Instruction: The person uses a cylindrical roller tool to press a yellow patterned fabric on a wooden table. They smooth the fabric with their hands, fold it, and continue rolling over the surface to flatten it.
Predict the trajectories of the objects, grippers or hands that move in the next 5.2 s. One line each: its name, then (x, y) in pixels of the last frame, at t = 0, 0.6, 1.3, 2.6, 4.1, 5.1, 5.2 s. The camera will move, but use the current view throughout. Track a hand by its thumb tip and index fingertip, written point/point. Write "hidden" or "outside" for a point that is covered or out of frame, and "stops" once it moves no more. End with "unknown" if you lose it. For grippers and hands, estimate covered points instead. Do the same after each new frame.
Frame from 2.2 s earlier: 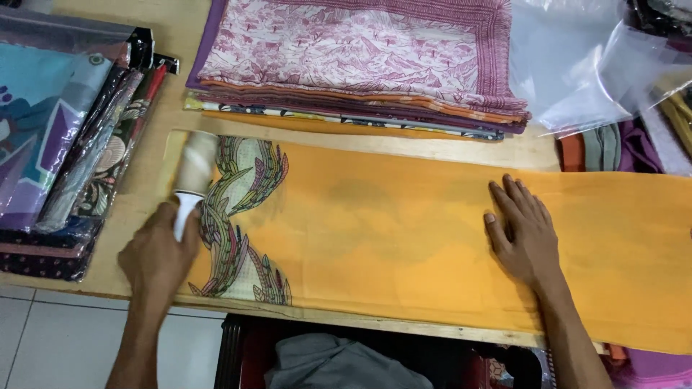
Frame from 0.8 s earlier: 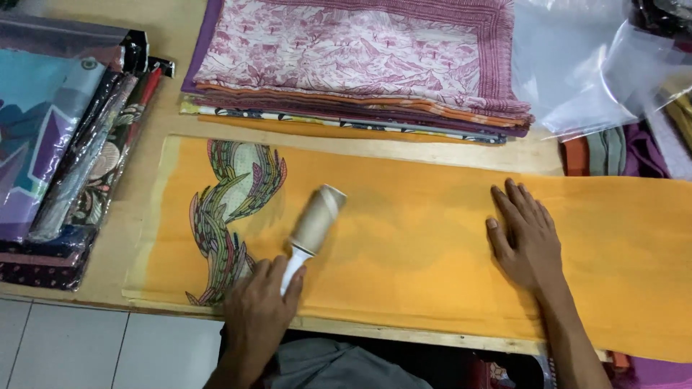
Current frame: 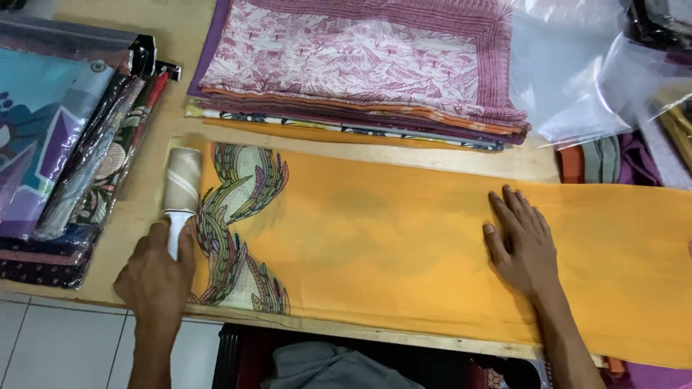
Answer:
lint roller with white handle: (181, 197) (271, 237) (297, 275) (184, 215) (546, 88) stops
yellow scarf with leaf pattern: (443, 250) (443, 250) (443, 250) (443, 250) (443, 250) (431, 244) (429, 243)
left hand: (187, 229)/(168, 234) (272, 279)/(255, 293) (292, 317)/(274, 328) (177, 268)/(167, 295) (589, 201)/(597, 177) outside outside
right hand: (488, 226)/(492, 194) (491, 227)/(494, 196) (490, 227)/(493, 196) (489, 227)/(493, 196) (623, 197)/(661, 165) outside outside

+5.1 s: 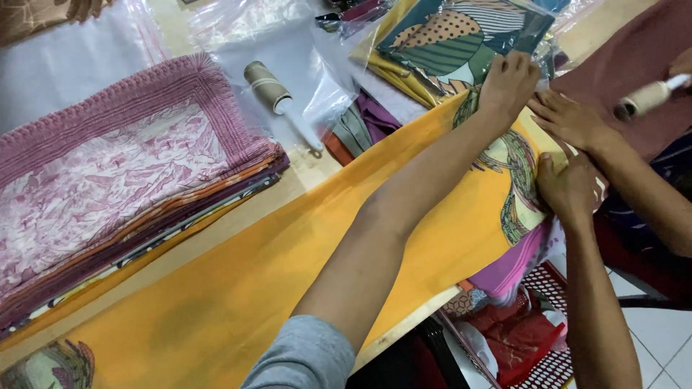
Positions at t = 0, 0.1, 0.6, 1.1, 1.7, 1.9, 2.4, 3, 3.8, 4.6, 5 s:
yellow scarf with leaf pattern: (319, 265) (318, 265) (311, 260) (299, 267) (281, 297) (271, 308) (239, 325) (240, 291) (209, 311) (218, 311) (219, 318)
left hand: (511, 97)/(528, 63) (517, 93)/(525, 54) (515, 72)/(527, 74) (510, 62)/(529, 52) (274, 232)/(323, 206) (307, 267)/(313, 278) (291, 224)/(299, 214) (65, 319)/(97, 311) outside outside outside
right hand: (547, 153)/(558, 149) (545, 151)/(559, 157) (547, 152)/(555, 145) (594, 161)/(596, 158) (349, 330)/(344, 314) (321, 345)/(319, 342) (276, 319)/(268, 281) (272, 227)/(296, 205) (245, 268)/(264, 236) (265, 290)/(275, 257) (264, 302)/(269, 270)

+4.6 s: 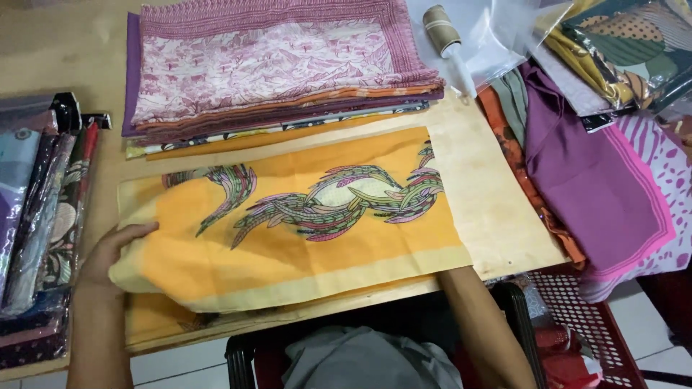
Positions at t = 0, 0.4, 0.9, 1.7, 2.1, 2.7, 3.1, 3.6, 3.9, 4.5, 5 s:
yellow scarf with leaf pattern: (297, 225) (297, 229) (295, 229) (297, 225) (293, 233) (289, 234) (291, 231) (293, 235) (294, 238) (302, 230) (302, 221)
left hand: (152, 228)/(161, 216) (161, 220)/(173, 220) (141, 220)/(131, 187) (145, 249)/(145, 241) (144, 254)/(138, 261) (145, 236)/(131, 201) (138, 233)/(118, 204) (143, 262)/(105, 236) (123, 274)/(91, 255) (354, 174)/(355, 152) (429, 136)/(410, 127)
right hand: (361, 214)/(377, 190) (356, 224)/(369, 198) (360, 228)/(370, 202) (360, 235)/(363, 210) (370, 240)/(371, 216) (382, 254)/(379, 233) (388, 267)/(382, 247) (407, 278)/(394, 252) (396, 309)/(416, 298) (463, 254)/(469, 236) (442, 227)/(455, 241)

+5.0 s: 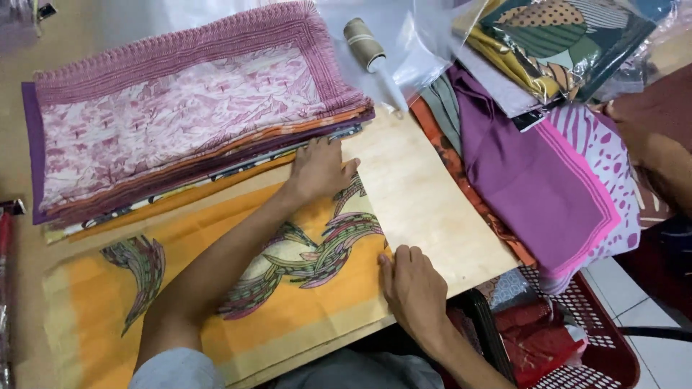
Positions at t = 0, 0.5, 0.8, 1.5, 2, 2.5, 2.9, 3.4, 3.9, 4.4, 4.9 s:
yellow scarf with leaf pattern: (232, 283) (237, 271) (259, 269) (303, 268) stops
left hand: (358, 161)/(340, 153) (359, 156)/(353, 166) (376, 150)/(368, 156) (408, 167)/(410, 140) (269, 240)/(252, 205) (255, 253)/(231, 219) (204, 288)/(167, 256) (293, 294)/(266, 251) (208, 301)/(162, 283) (347, 226)/(332, 192) (192, 256)/(163, 234)
right hand: (383, 258)/(398, 268) (389, 257)/(402, 272) (410, 252)/(417, 264) (441, 213)/(451, 202) (376, 203)/(376, 172) (377, 193)/(379, 162) (377, 193)/(380, 159) (387, 235)/(384, 196) (394, 229)/(391, 193) (385, 195)/(380, 164) (386, 197)/(382, 166)

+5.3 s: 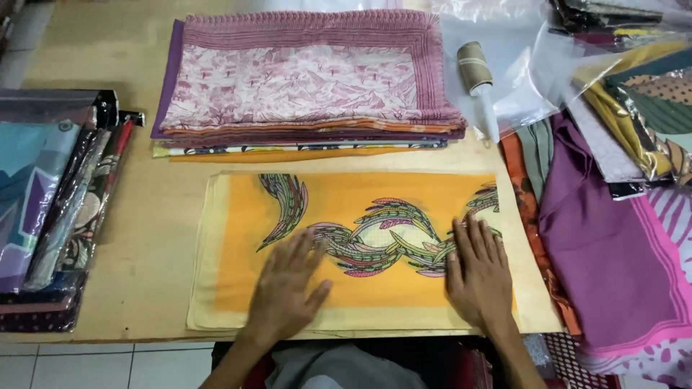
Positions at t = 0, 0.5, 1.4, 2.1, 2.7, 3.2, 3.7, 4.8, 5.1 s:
lint roller with white handle: (479, 85) (479, 85) (479, 85) (479, 85) (479, 85) (491, 77) (427, 182) (276, 219) (280, 219)
left hand: (331, 281)/(324, 238) (270, 246)/(239, 217) (341, 198)/(333, 168) (346, 271)/(341, 225) (249, 242)/(231, 214) (329, 207)/(336, 176) (419, 213)/(410, 102) (258, 221)/(254, 179) (263, 220)/(253, 177)
right hand: (451, 255)/(457, 218) (451, 247)/(458, 214) (459, 214)/(457, 181) (435, 255)/(439, 219) (465, 213)/(461, 219) (483, 97)/(500, 103) (422, 223)/(434, 216) (270, 248)/(288, 253) (281, 242)/(295, 255)

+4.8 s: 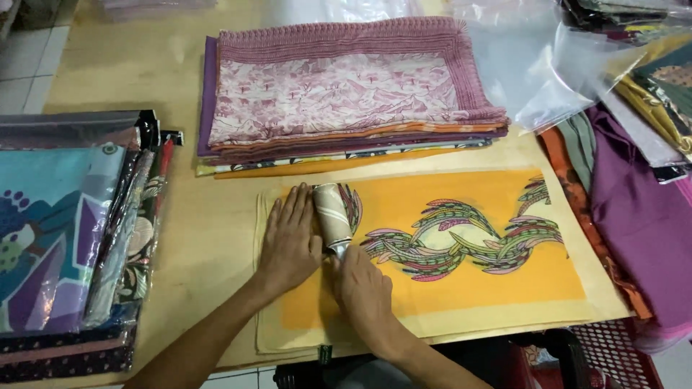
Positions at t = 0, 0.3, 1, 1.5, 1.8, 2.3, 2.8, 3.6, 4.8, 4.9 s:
lint roller with white handle: (336, 230) (338, 229) (399, 213) (456, 201) (496, 198) (550, 199) (431, 209) (324, 231) (440, 203) (465, 199)
left hand: (318, 234)/(311, 190) (324, 232)/(309, 189) (329, 228)/(313, 191) (331, 228)/(314, 190) (331, 229)/(313, 191) (329, 230)/(311, 187) (333, 234)/(313, 185) (323, 249)/(302, 186) (340, 254)/(311, 199) (340, 254)/(311, 199)
right hand: (331, 260)/(348, 265) (338, 253)/(353, 265) (394, 239)/(411, 252) (452, 226)/(466, 241) (489, 220)/(503, 239) (541, 222)/(557, 237) (430, 242)/(435, 248) (328, 262)/(337, 272) (436, 227)/(458, 230) (463, 221)/(479, 235)

